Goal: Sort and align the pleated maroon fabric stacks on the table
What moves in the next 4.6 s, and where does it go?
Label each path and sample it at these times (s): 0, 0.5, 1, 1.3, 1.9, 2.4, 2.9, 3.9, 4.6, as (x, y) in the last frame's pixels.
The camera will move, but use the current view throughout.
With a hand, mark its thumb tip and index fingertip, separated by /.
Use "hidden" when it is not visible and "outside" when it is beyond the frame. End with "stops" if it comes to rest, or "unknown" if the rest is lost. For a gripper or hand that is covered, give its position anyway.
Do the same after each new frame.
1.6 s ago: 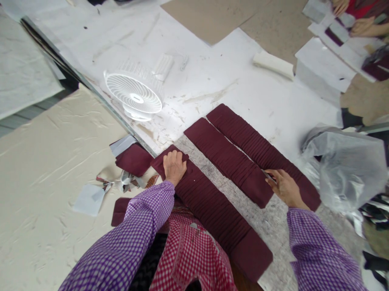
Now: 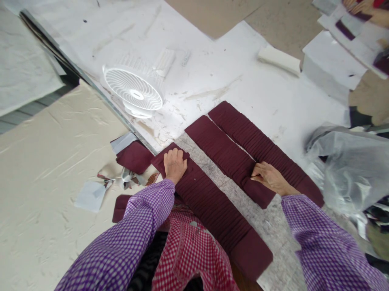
right hand: (251, 177)/(254, 178) (251, 179)/(250, 179) (249, 178)/(250, 180) (261, 176)/(258, 171) (263, 179)/(262, 173) (261, 171)/(260, 169) (262, 170)/(263, 171) (251, 173)/(248, 172) (253, 174)/(250, 172)

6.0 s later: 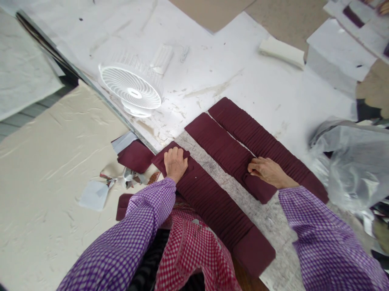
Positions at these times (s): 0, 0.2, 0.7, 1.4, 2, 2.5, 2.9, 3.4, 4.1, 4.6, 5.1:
small bunch of maroon fabric pieces: (261, 186) (261, 186) (262, 184) (261, 183) (264, 184) (266, 186) (266, 185) (267, 186) (276, 196) (267, 199) (254, 216)
right hand: (250, 172)/(251, 174) (250, 172)/(250, 174) (259, 169)/(253, 162) (263, 174)/(265, 169) unknown

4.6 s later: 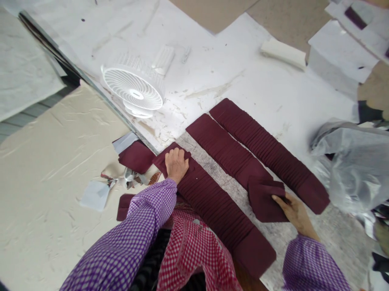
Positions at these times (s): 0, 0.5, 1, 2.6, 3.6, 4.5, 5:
small bunch of maroon fabric pieces: (267, 200) (255, 218) (254, 215) (264, 184) stops
right hand: (273, 195)/(272, 194) (262, 209)/(258, 209) (255, 215)/(258, 217) (262, 173)/(266, 171) (263, 173)/(269, 165) (260, 167)/(257, 166) (260, 167)/(259, 168)

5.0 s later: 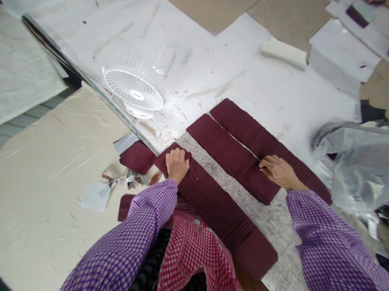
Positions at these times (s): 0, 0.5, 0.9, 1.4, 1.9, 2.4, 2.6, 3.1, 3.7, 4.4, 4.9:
bundle of maroon fabric pieces: (184, 158) (185, 158) (184, 158) (184, 158) (184, 158) (185, 158) (184, 158) (184, 157) (184, 157) (145, 166) (123, 280)
left hand: (187, 158)/(184, 157) (187, 158)/(184, 157) (187, 158)/(184, 157) (187, 158)/(184, 157) (187, 158)/(185, 157) (187, 158)/(184, 157) (187, 158)/(185, 157) (186, 158)/(184, 157) (188, 158)/(184, 155) (142, 145)/(157, 148) (77, 263)/(123, 216)
right hand: (262, 168)/(261, 169) (265, 174)/(269, 166) (271, 176)/(273, 176) (270, 175)/(272, 175) (268, 175)/(270, 173) (269, 174)/(271, 172) (270, 175)/(268, 169) (265, 180)/(260, 175) (207, 185)/(207, 182) (194, 190)/(194, 187) outside/(140, 241)

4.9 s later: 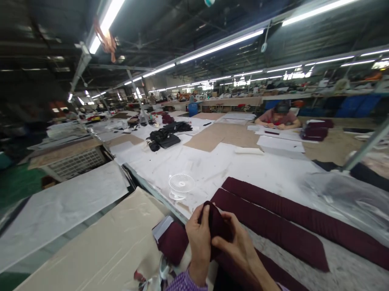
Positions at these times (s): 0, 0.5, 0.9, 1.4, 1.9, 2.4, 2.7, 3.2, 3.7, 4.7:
bundle of maroon fabric pieces: (216, 226) (238, 231) (258, 247) (273, 255) (265, 260) (261, 257) stops
rounded maroon fabric piece: hidden hidden hidden hidden (319, 270) (303, 243) (304, 244) (308, 246) (309, 248) (305, 242)
left hand: (208, 206)/(210, 206) (230, 216)/(231, 215) (247, 223)/(248, 227) (256, 233)/(262, 238) (250, 236)/(254, 238) (248, 235)/(250, 239) (249, 234)/(250, 238) (249, 235)/(251, 239) stops
right hand: (212, 238)/(217, 217) (251, 214)/(248, 220) (268, 232)/(267, 236) (288, 243)/(286, 243) (310, 242)/(308, 244) (293, 224)/(294, 225) (291, 224)/(294, 228) (292, 226)/(293, 227) (293, 227)/(293, 224) (284, 235)/(288, 224)

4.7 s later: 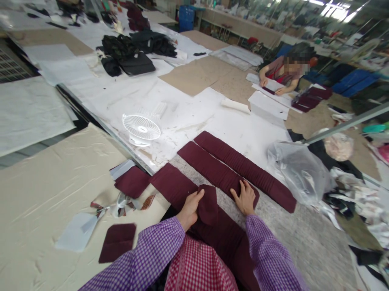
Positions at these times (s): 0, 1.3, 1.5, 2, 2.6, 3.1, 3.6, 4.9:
bundle of maroon fabric pieces: (207, 205) (211, 207) (211, 208) (210, 207) (208, 206) (208, 208) (207, 209) (205, 214)
right hand: (234, 188)/(241, 180) (251, 194)/(248, 193) (252, 191)/(252, 191) (251, 187)/(251, 186) (244, 186)/(245, 183) (233, 198)/(235, 196) (234, 199)/(235, 197) (230, 199)/(233, 198)

